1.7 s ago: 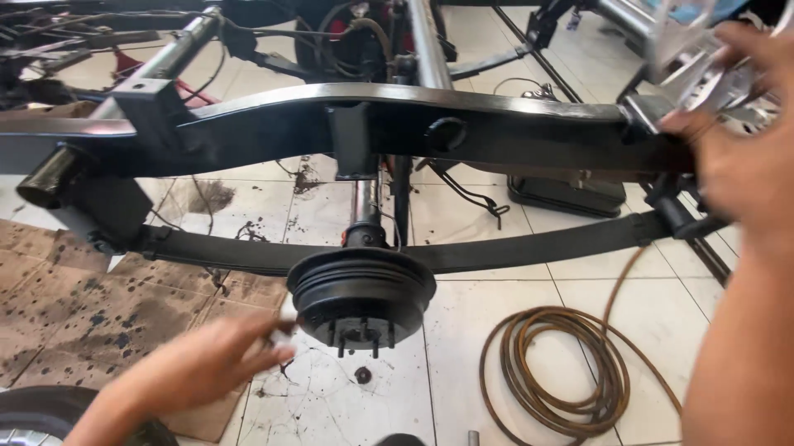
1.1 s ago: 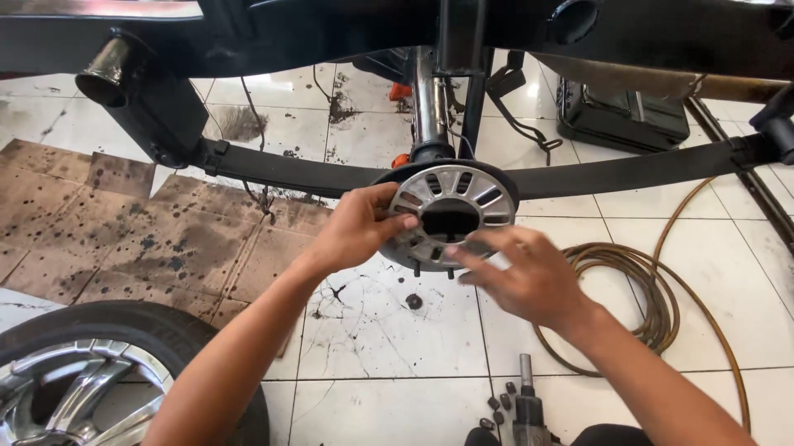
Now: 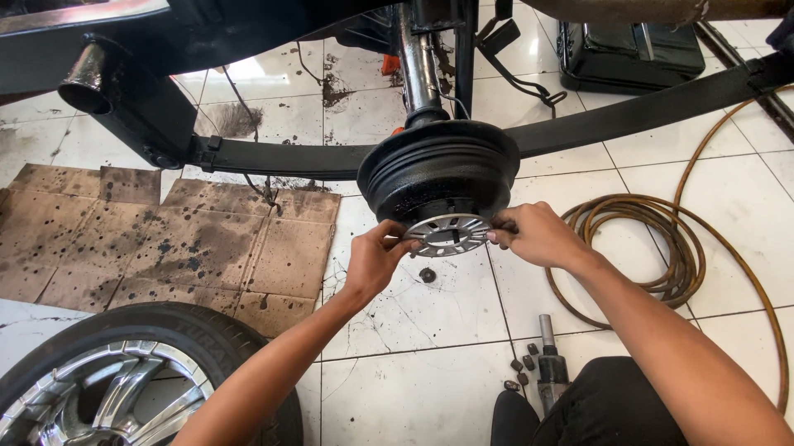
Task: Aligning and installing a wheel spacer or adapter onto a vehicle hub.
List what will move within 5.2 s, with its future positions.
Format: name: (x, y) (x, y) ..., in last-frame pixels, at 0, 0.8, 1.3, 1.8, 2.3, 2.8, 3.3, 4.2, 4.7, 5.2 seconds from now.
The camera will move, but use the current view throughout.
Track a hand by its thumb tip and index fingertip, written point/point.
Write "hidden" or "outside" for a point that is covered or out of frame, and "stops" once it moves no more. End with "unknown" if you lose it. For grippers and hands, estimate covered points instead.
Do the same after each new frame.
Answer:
silver slotted wheel spacer: (449, 234) (454, 231) (456, 229) (457, 229) (465, 242) (458, 242) (451, 239) stops
left hand: (416, 245)/(409, 235) (418, 243)/(411, 232) (419, 244)/(412, 232) (421, 242)/(412, 232) (434, 261)/(427, 250) (425, 243)/(423, 231) (422, 241)/(424, 224) (424, 231)/(423, 219) (420, 242)/(415, 222) (410, 243)/(405, 230)
right hand: (491, 235)/(493, 231) (496, 228)/(500, 227) (499, 227)/(500, 223) (499, 226)/(497, 219) (489, 220)/(487, 210) (483, 222)/(480, 213) (484, 228)/(482, 217) (483, 225)/(482, 214) (491, 231)/(495, 219) (489, 236)/(495, 228)

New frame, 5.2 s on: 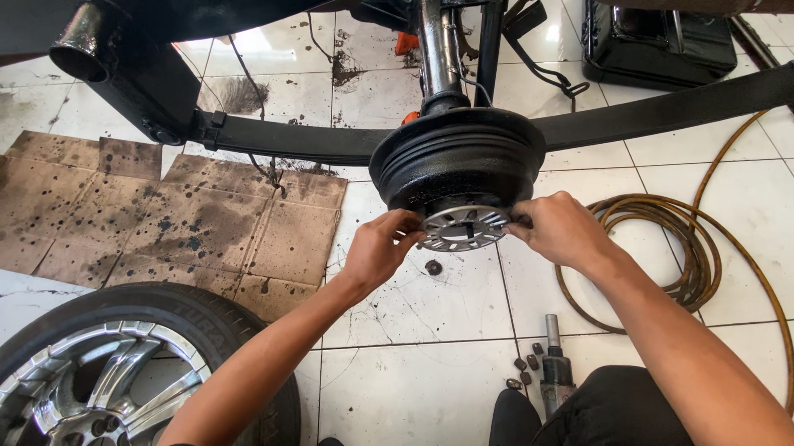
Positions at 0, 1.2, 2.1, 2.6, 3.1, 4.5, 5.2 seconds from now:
left hand: (422, 235)/(418, 221) (422, 236)/(413, 226) (425, 234)/(419, 223) (426, 238)/(420, 222) (425, 245)/(422, 228) (436, 226)/(425, 212) (438, 227)/(424, 216)

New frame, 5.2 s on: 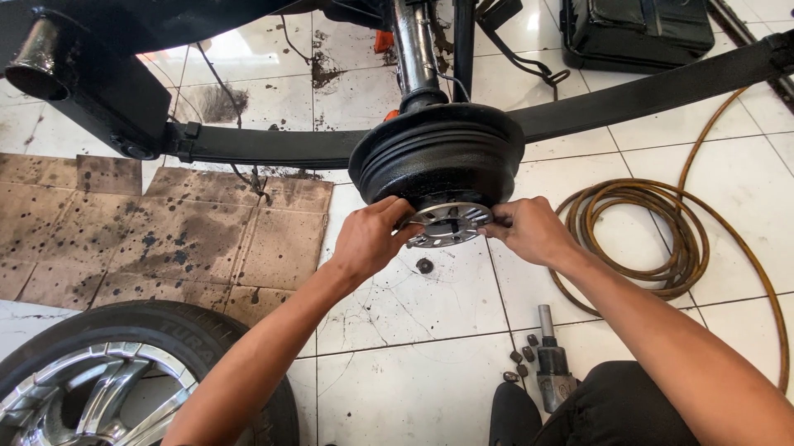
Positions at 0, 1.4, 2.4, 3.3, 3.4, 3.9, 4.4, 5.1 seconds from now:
left hand: (422, 229)/(407, 219) (418, 254)/(409, 245) stops
right hand: (483, 231)/(488, 227) (468, 248)/(475, 251) (473, 246)/(483, 249) (472, 247)/(478, 249) (471, 246)/(478, 248) (471, 249)/(482, 250) (464, 255)/(464, 249) (463, 253)/(467, 251)

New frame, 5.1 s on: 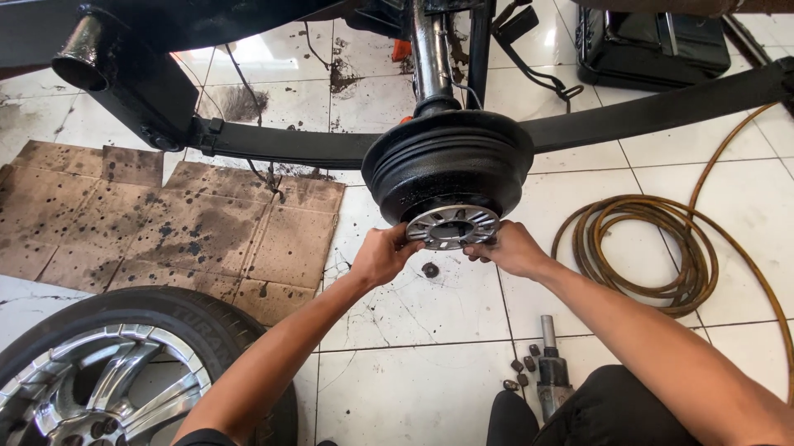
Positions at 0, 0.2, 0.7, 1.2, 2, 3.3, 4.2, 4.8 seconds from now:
left hand: (423, 245)/(414, 239) (418, 243)/(407, 231) (438, 218)/(433, 207) (439, 219)/(434, 209) (413, 226)/(411, 213) (425, 247)/(420, 236) (443, 263)/(425, 229) (440, 257)/(426, 235)
right hand: (468, 252)/(473, 250) (491, 247)/(495, 238) (486, 219)/(487, 206) (488, 216)/(488, 206) (492, 232)/(494, 229) (470, 246)/(471, 245) (473, 254)/(476, 251) (467, 262)/(470, 251)

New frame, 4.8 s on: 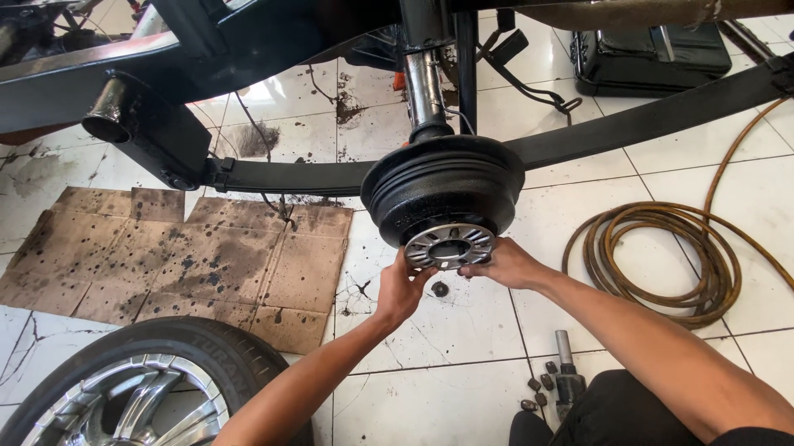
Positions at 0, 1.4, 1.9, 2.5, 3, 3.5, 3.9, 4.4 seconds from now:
silver slotted wheel spacer: (450, 247) (448, 239) (447, 236) (444, 237) (447, 242) (446, 242) (447, 244) (464, 263)
left hand: (435, 270)/(421, 250) (423, 241)/(419, 227) (420, 238)/(417, 226) (419, 257)/(404, 237) (420, 260)/(414, 245) (414, 251)/(410, 238) (415, 251)/(410, 240) (431, 258)/(430, 245)
right hand: (461, 275)/(465, 263) (472, 223)/(475, 214) (471, 225)/(474, 217) (485, 234)/(487, 226) (492, 240)/(491, 230) (489, 245)/(489, 235) (490, 247)/(489, 237) (473, 240)/(473, 231)

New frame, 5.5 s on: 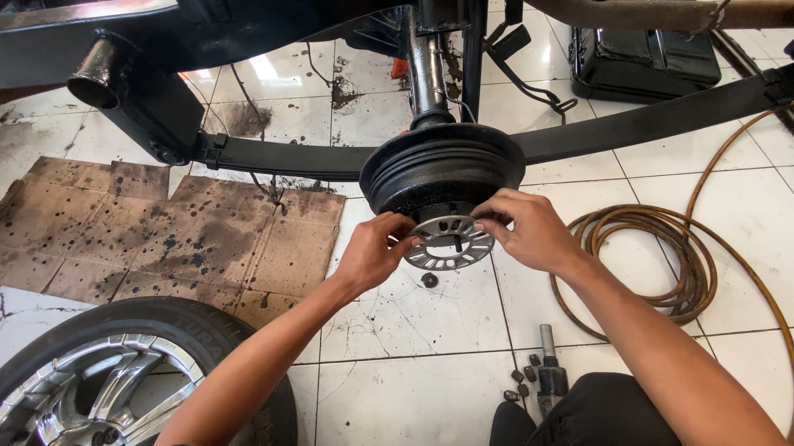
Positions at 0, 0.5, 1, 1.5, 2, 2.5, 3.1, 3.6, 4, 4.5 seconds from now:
left hand: (420, 240)/(416, 229) (418, 246)/(414, 228) (415, 247)/(413, 230) (414, 246)/(409, 232) (414, 246)/(410, 231) (422, 237)/(419, 223) (419, 236)/(414, 228) (406, 244)/(408, 229) (405, 244)/(407, 231) (409, 256)/(404, 248)
right hand: (476, 227)/(474, 214) (474, 228)/(476, 215) (490, 246)/(494, 237) (491, 243)/(495, 234) (491, 245)/(494, 238) (482, 254)/(495, 253) (484, 248)/(496, 251) stops

